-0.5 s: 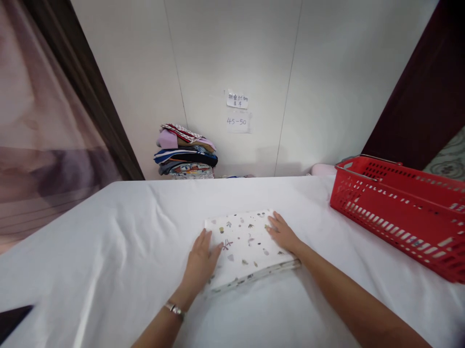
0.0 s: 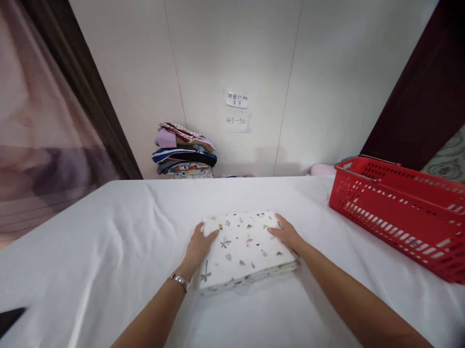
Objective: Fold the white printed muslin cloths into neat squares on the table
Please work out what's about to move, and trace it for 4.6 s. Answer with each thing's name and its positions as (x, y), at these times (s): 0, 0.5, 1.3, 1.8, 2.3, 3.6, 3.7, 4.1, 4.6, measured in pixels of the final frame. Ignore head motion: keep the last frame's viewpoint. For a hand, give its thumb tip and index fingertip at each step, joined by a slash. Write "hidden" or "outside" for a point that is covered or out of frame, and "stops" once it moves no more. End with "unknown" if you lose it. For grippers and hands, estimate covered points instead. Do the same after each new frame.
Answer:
white printed muslin cloth: (247, 248) (241, 229) stops
left hand: (216, 227)/(202, 219) (215, 224)/(205, 216) (233, 249)/(236, 246) (234, 252)/(238, 248) (238, 253)/(242, 248) (197, 254)/(200, 253) (199, 252)/(202, 252) (203, 257)/(202, 249) (228, 250)/(226, 235)
right hand: (270, 228)/(275, 213) (265, 218)/(269, 206) (264, 244)/(258, 243) (267, 248)/(260, 247) stops

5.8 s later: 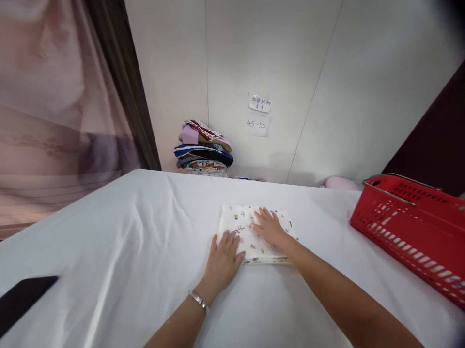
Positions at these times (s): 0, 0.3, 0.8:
left hand: (242, 252)/(242, 238) (244, 248)/(243, 235) (263, 252)/(258, 235)

